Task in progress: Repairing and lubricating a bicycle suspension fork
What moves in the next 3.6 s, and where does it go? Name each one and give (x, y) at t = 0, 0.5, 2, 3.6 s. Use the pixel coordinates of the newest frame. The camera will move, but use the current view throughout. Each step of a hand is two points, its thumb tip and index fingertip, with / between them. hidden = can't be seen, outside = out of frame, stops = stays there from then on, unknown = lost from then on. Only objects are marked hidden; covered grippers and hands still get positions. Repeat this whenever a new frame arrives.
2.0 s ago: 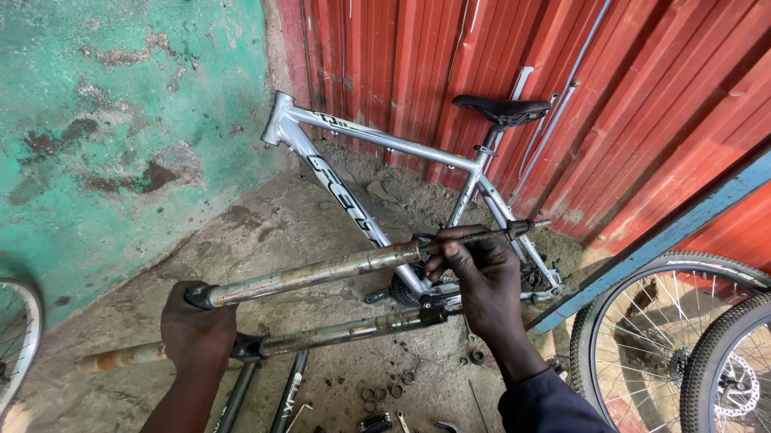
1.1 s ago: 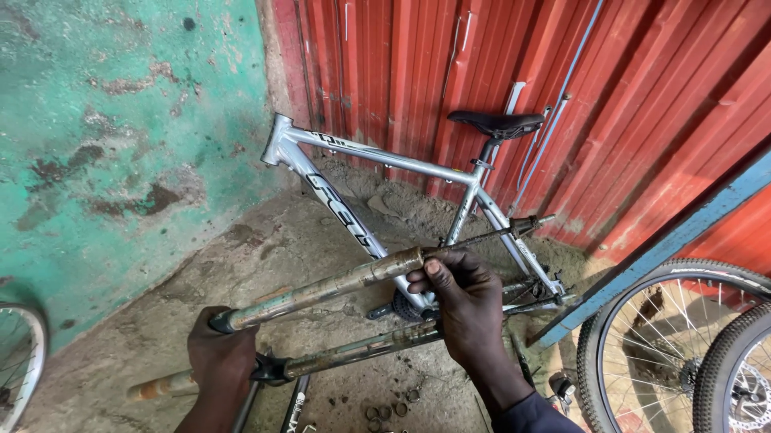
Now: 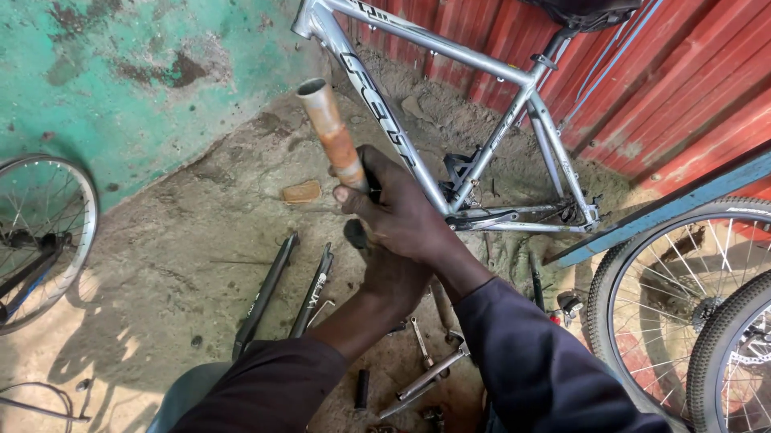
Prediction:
rusty metal fork upper with stanchions and steerer: (367, 210) (424, 204) (400, 205) (379, 273)
left hand: (423, 232)/(420, 231) (422, 177)/(382, 134) (383, 172)/(407, 204) (339, 245)/(352, 249)
right hand: (338, 192)/(341, 174) (443, 105)/(437, 149) (389, 148)/(387, 175) (412, 262)/(411, 267)

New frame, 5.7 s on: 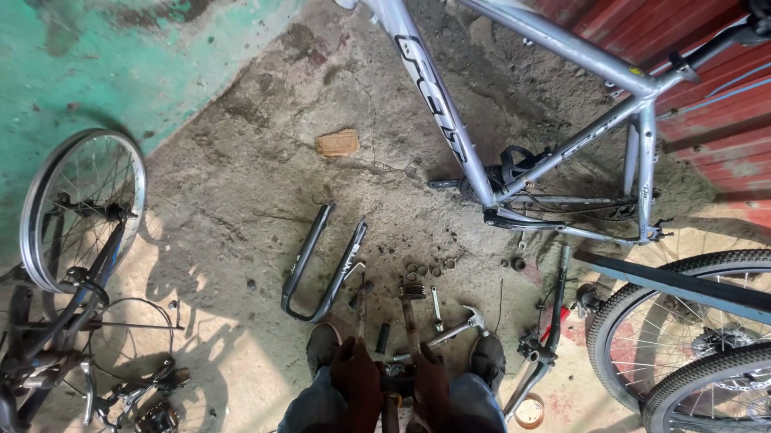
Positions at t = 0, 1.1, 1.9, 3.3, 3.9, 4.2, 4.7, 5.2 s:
rusty metal fork upper with stanchions and steerer: (388, 355) (417, 351) (400, 406) (401, 405) (401, 403) (408, 402) (416, 400) (462, 422)
right hand: (416, 353)/(418, 342) (446, 354)/(444, 350) (423, 399)/(432, 395) outside (494, 420)/(506, 417) (456, 390)/(463, 368) (440, 406)/(430, 412) outside

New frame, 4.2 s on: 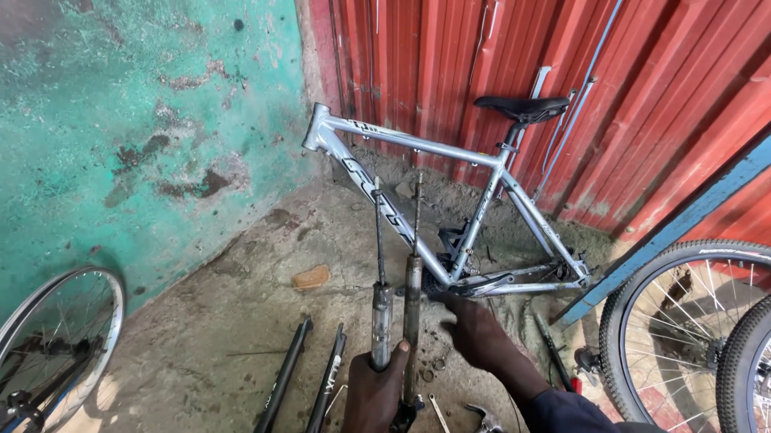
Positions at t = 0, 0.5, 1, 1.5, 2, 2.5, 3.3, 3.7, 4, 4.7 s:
rusty metal fork upper with stanchions and steerer: (395, 331) (400, 321) (441, 309) (440, 268) (400, 300) (365, 321) (368, 343) (371, 328) (370, 319) (363, 340)
bunch of metal spacer rings: (429, 370) (429, 370) (429, 370) (429, 370) (429, 370) (429, 370) (429, 370) (429, 370) (404, 357) (407, 372)
left hand: (405, 347)/(393, 384) (391, 339)/(381, 366) (419, 344)/(411, 358) (417, 302)/(398, 323) (374, 317)/(345, 333) (337, 336)/(312, 351) (352, 345)/(333, 349) (349, 344)/(326, 356) (347, 339)/(333, 346) (339, 357)/(319, 363)
right hand: (437, 320)/(439, 310) (419, 308)/(418, 334) (475, 270)/(473, 293) (569, 304)/(567, 317) (506, 409)/(502, 406) outside/(432, 417) (475, 350)/(476, 347) (451, 372)/(445, 353) (389, 416)/(376, 370) (397, 397)/(391, 386)

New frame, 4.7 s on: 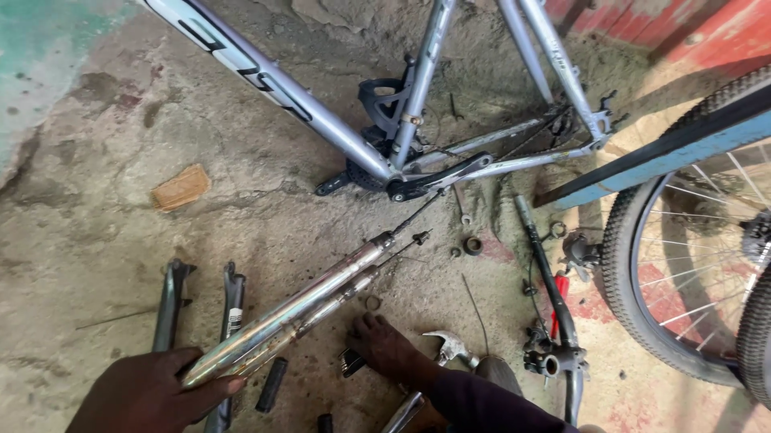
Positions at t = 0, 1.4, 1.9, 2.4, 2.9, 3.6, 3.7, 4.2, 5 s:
rusty metal fork upper with stanchions and steerer: (279, 327) (283, 322) (302, 319) (406, 383) (434, 295) (411, 245) (417, 244) (357, 305) (355, 374)
black fork lower legs with arch: (199, 327) (199, 327) (199, 327) (199, 327) (224, 361) (224, 360) (218, 365) outside (85, 389)
folding hex key multi-tool: (352, 362) (489, 273) stops
bunch of metal spacer rings: (365, 327) (490, 254) stops
left hand: (234, 386)/(204, 394) (241, 377)/(213, 391) (258, 387)/(237, 399) outside (233, 408)/(220, 400) (256, 413)/(249, 404) (251, 421)/(241, 413) outside (0, 432)/(46, 399)
right hand: (358, 348)/(349, 336) (399, 318)/(386, 314) (457, 317)/(452, 326) outside/(239, 395) (355, 312)/(360, 317) (344, 266)/(357, 310) (358, 266)/(367, 293) (287, 376)/(310, 388) outside

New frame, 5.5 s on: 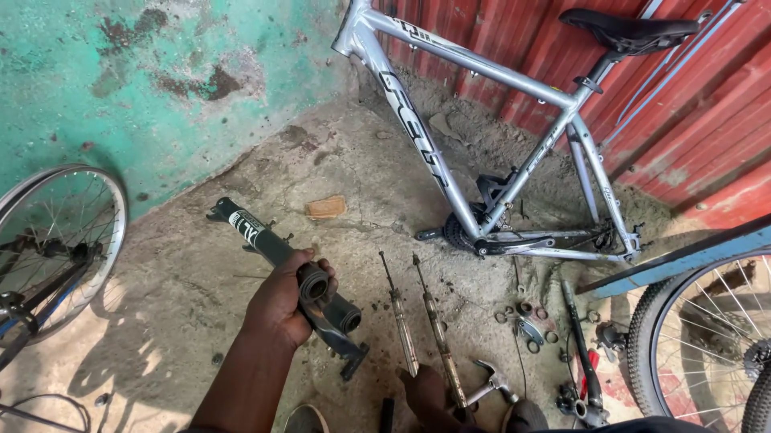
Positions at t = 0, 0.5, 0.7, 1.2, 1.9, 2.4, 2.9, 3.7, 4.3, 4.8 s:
rusty metal fork upper with stanchions and steerer: (424, 355) (430, 358) (432, 359) (443, 403) stops
black fork lower legs with arch: (292, 271) (306, 254) (304, 249) (328, 251) (390, 284) (388, 291) (354, 267) (353, 280) (377, 303) (385, 309)
left hand: (308, 252)/(315, 250) (313, 243)/(322, 245) (311, 239)/(319, 248) (332, 259)/(335, 267) (360, 289)/(374, 294) (350, 281)/(365, 297) (367, 281)/(378, 293) (361, 281)/(378, 289) (329, 270)/(350, 288) (341, 272)/(370, 298)

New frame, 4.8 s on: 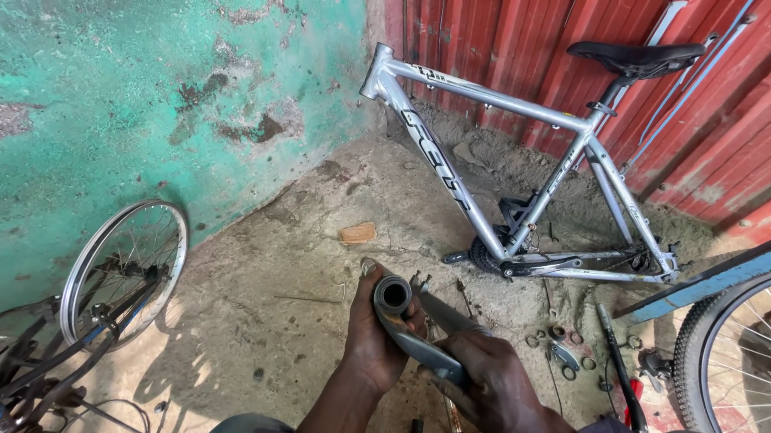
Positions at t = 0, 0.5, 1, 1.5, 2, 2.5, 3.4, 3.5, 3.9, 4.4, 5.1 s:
black fork lower legs with arch: (412, 307) (421, 309) (444, 289) (510, 284) (499, 291) (503, 273) (483, 263) (484, 263) (482, 268) (508, 261) outside
left hand: (374, 266)/(398, 289) (375, 267)/(401, 283) (389, 255)/(430, 262) (470, 284)/(498, 298) (502, 319)/(487, 309) (499, 299)/(481, 287) (486, 305)/(461, 280) (483, 306)/(461, 280) (485, 292)/(468, 289) (496, 285)/(487, 279) outside
right hand: (426, 377)/(439, 365) (421, 384)/(442, 371) (465, 312)/(475, 307) (526, 279)/(501, 279) (578, 254)/(509, 259) (560, 281)/(561, 292) (511, 348)/(507, 320) (510, 349)/(506, 319) (512, 350)/(517, 332) (662, 299)/(645, 297) outside

